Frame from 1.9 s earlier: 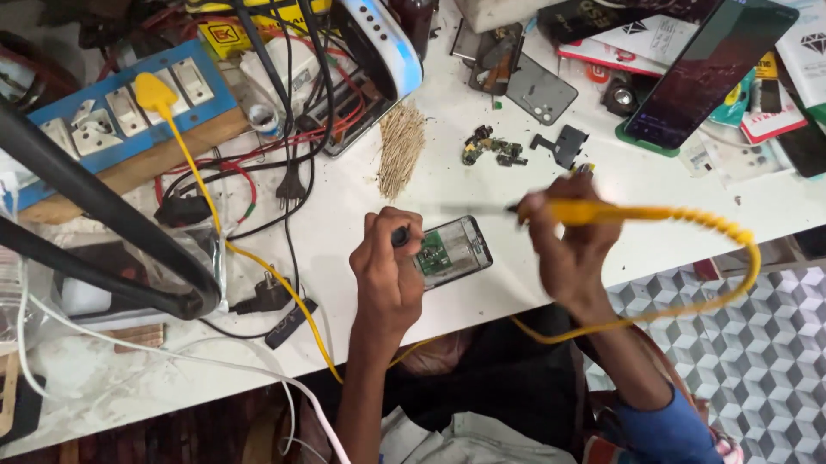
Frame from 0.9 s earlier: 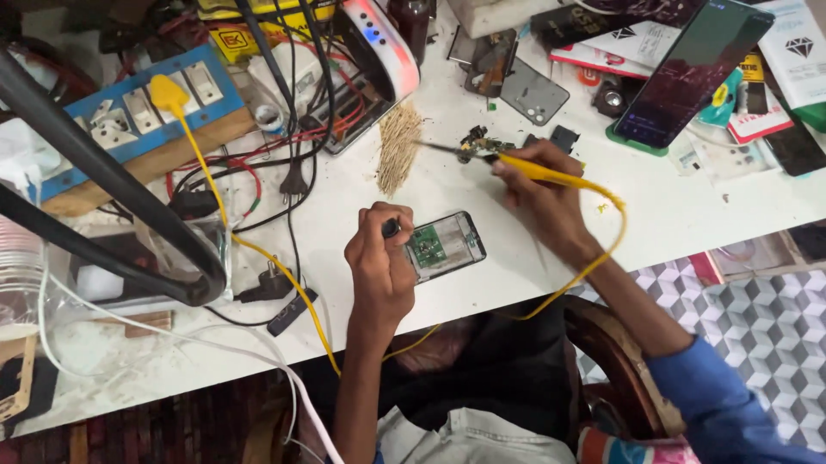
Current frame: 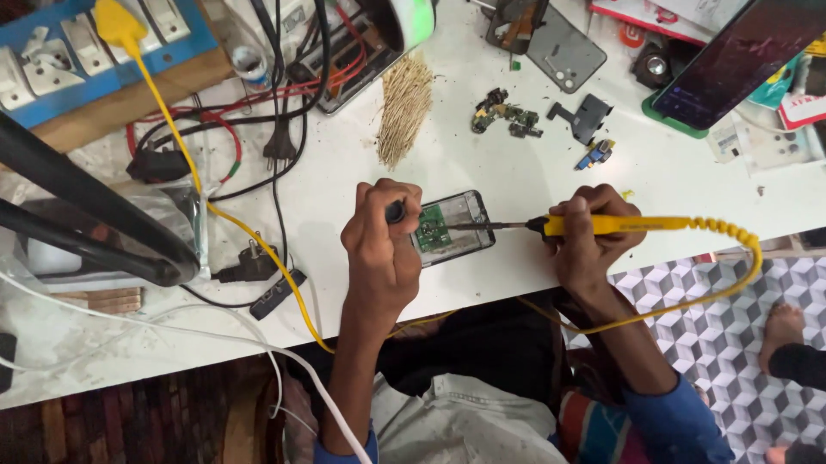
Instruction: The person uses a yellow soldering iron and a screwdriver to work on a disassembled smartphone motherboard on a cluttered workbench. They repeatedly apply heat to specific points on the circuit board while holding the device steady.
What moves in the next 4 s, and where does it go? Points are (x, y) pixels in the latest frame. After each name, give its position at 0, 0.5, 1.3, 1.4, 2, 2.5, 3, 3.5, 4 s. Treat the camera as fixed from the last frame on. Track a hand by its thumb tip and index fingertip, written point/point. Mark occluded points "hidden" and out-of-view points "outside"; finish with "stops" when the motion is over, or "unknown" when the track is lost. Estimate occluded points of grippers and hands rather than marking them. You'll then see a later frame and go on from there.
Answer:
yellow soldering iron: (576, 226) (578, 229) (562, 220) (554, 215) (544, 212) (537, 199) (564, 132) (530, 143) (570, 130)
black-handled screwdriver: (395, 213) (398, 212) (403, 212) (405, 214) (398, 201) (397, 198) (388, 196) (384, 203) (384, 204)
left hand: (400, 219)/(407, 205) (399, 224)/(409, 203) (402, 218)/(415, 200) (402, 221)/(415, 200) (398, 213)/(412, 193) (399, 205)/(412, 188) (391, 200)/(401, 191) (390, 199)/(398, 195) (391, 208)/(397, 198)
right hand: (584, 195)/(576, 221) (583, 201)/(575, 225) (521, 188)/(548, 218) (508, 184)/(540, 217) (491, 192)/(532, 225) (485, 196)/(520, 208) (545, 119)/(552, 129) (513, 127)/(522, 134) (564, 141)/(564, 124)

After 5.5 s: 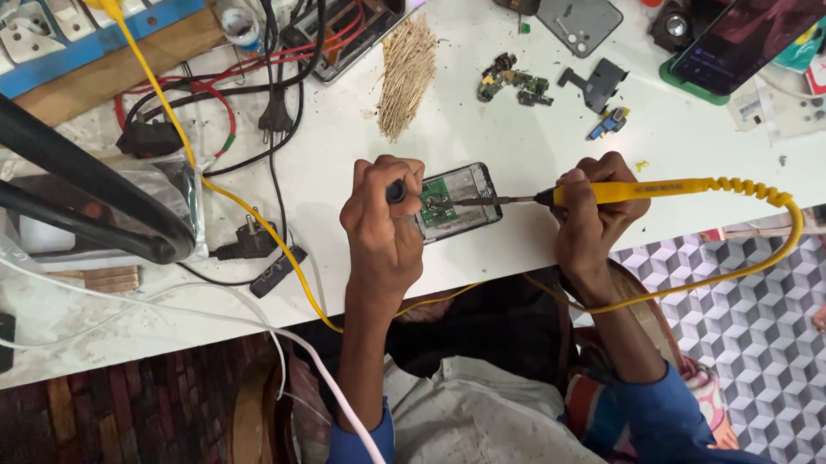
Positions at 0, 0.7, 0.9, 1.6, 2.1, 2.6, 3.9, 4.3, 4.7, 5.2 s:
yellow soldering iron: (587, 193) (545, 176) (543, 173) (544, 97) (539, 117) (606, 138) (593, 198) (596, 207) (589, 199) (532, 182)
black-handled screwdriver: (396, 192) (376, 196) (373, 194) (392, 178) (391, 191) (385, 186) (396, 199) (401, 206) (404, 197) (396, 187)
left hand: (403, 197)/(411, 178) (387, 198)/(395, 186) (386, 187)/(394, 187) (394, 182)/(404, 169) (398, 196)/(404, 179) (390, 184)/(400, 174) (406, 193)/(411, 183) (414, 197)/(415, 182) (410, 200)/(417, 176) (405, 188)/(411, 178)
right hand: (577, 173)/(583, 196) (499, 177)/(537, 194) (496, 175)/(538, 192) (516, 96)/(519, 96) (515, 109)/(526, 120) (593, 139)/(587, 118) (587, 176)/(576, 189) (589, 184)/(578, 199) (560, 172)/(563, 190) (477, 178)/(507, 187)

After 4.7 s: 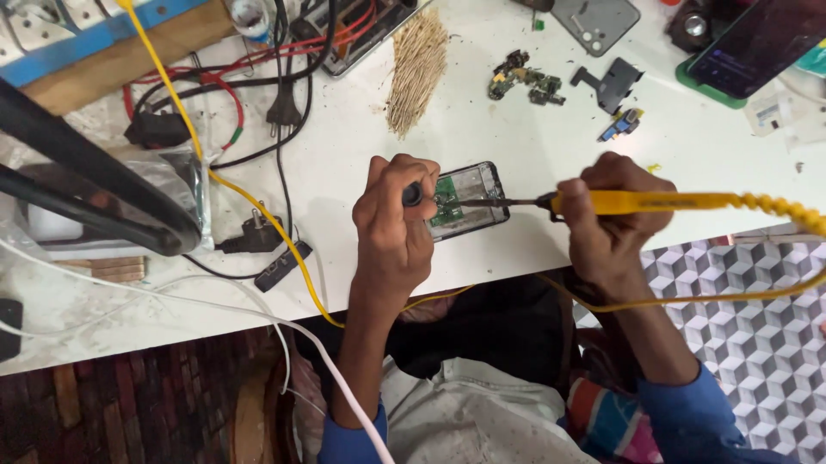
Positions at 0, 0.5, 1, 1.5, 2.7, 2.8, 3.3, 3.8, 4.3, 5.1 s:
yellow soldering iron: (599, 202) (542, 183) (575, 167) (551, 124) (548, 128) (543, 129) (562, 107) (622, 174) (595, 194) (602, 186)
black-handled screwdriver: (412, 195) (403, 184) (405, 188) (406, 188) (393, 187) (392, 187) (389, 180) (384, 188) (398, 200) (399, 200)
left hand: (417, 198)/(425, 174) (412, 186)/(419, 176) (413, 188)/(423, 178) (412, 185)/(420, 179) (400, 175)/(406, 179) (401, 177)/(405, 181) (399, 174)/(403, 176) (392, 177)/(400, 182) (412, 192)/(413, 189) (413, 189)/(416, 190)
right hand: (570, 174)/(572, 192) (486, 178)/(516, 188) (528, 165)/(538, 178) (529, 126)/(528, 117) (526, 115)/(534, 131) (524, 114)/(532, 130) (542, 113)/(550, 90) (620, 151)/(598, 167) (586, 174)/(571, 186) (596, 166)/(581, 181)

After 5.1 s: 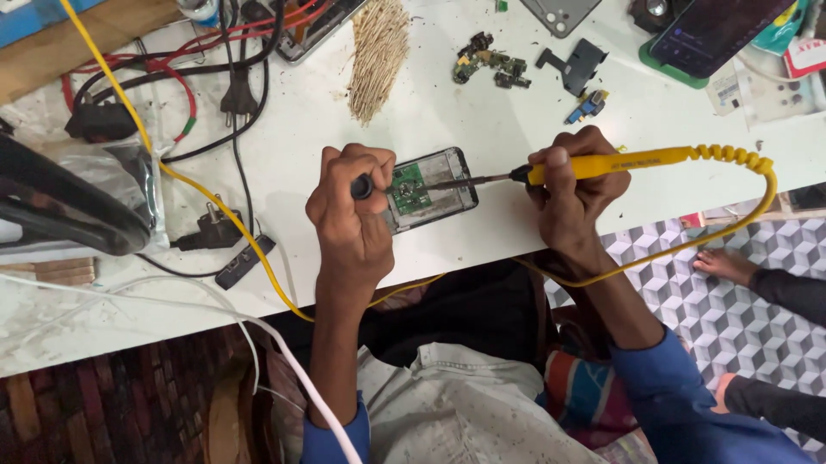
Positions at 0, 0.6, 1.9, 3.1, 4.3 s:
yellow soldering iron: (568, 169) (566, 161) (523, 173) (524, 92) (506, 103)
black-handled screwdriver: (361, 188) (366, 180) (365, 185) (360, 172) (350, 174)
left hand: (376, 177)/(378, 177) (379, 175)/(382, 170) (380, 172)/(382, 175) (374, 166)/(380, 164) (362, 161)/(369, 172)
right hand: (560, 148)/(548, 165) (561, 137)/(547, 153) (461, 161)/(493, 181) (511, 84)/(520, 88) (488, 93)/(497, 96)

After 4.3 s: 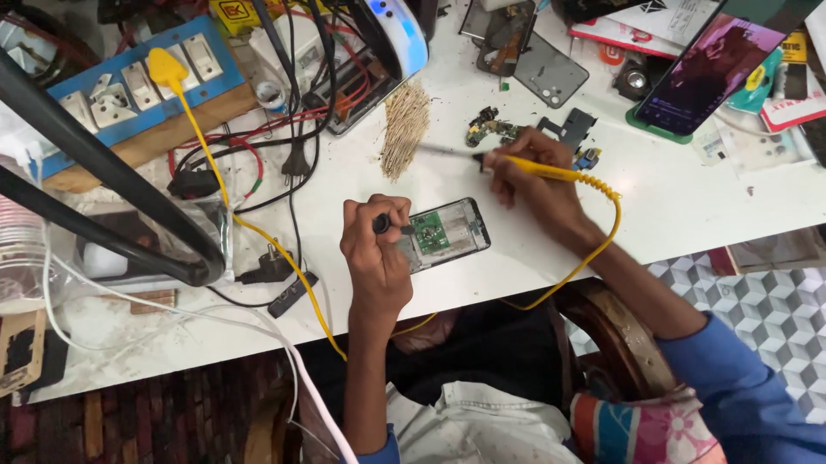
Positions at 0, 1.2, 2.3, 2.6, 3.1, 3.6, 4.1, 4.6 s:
yellow soldering iron: (514, 164) (569, 219) (519, 191) (520, 202) (520, 208) (523, 211) (540, 214) (516, 158)
left hand: (392, 213)/(397, 222) (401, 227)/(401, 227) (398, 212)/(402, 216) (399, 213)/(404, 218) (400, 215)/(407, 219) (400, 214)/(405, 216) (401, 214)/(404, 217) (406, 226)/(409, 220)
right hand: (497, 156)/(505, 158) (567, 204)/(560, 210) (474, 192)/(497, 203) (475, 200)/(507, 217) (472, 207)/(499, 228) (477, 206)/(502, 229) (511, 196)/(520, 218) (497, 156)/(500, 148)

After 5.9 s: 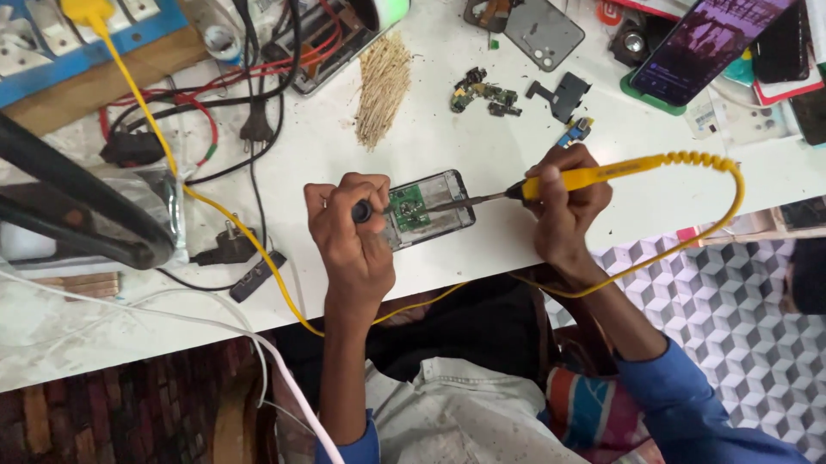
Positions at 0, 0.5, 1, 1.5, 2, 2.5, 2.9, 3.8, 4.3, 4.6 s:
yellow soldering iron: (558, 184) (555, 189) (552, 181) (504, 165) (528, 154) (502, 131) (515, 117) (558, 128) (553, 195) (554, 198)
black-handled screwdriver: (363, 211) (366, 217) (370, 218) (369, 208) (369, 212) (379, 218) (379, 219) (372, 220) (376, 229) (379, 233)
left hand: (374, 206)/(377, 202) (380, 204)/(382, 200) (383, 205)/(386, 199) (391, 201)/(386, 196) (380, 208)/(386, 200) (392, 210)/(390, 202) (394, 205)/(388, 206) (387, 213)/(385, 206) (388, 215)/(388, 207) (392, 217)/(391, 211)
right hand: (553, 167)/(543, 180) (545, 172)/(539, 186) (538, 161)/(537, 179) (454, 178)/(482, 183) (491, 143)/(504, 158) (490, 130)/(486, 123) (494, 120)/(493, 116) (558, 140)/(557, 116) (551, 177)/(540, 188) (553, 178)/(542, 188)

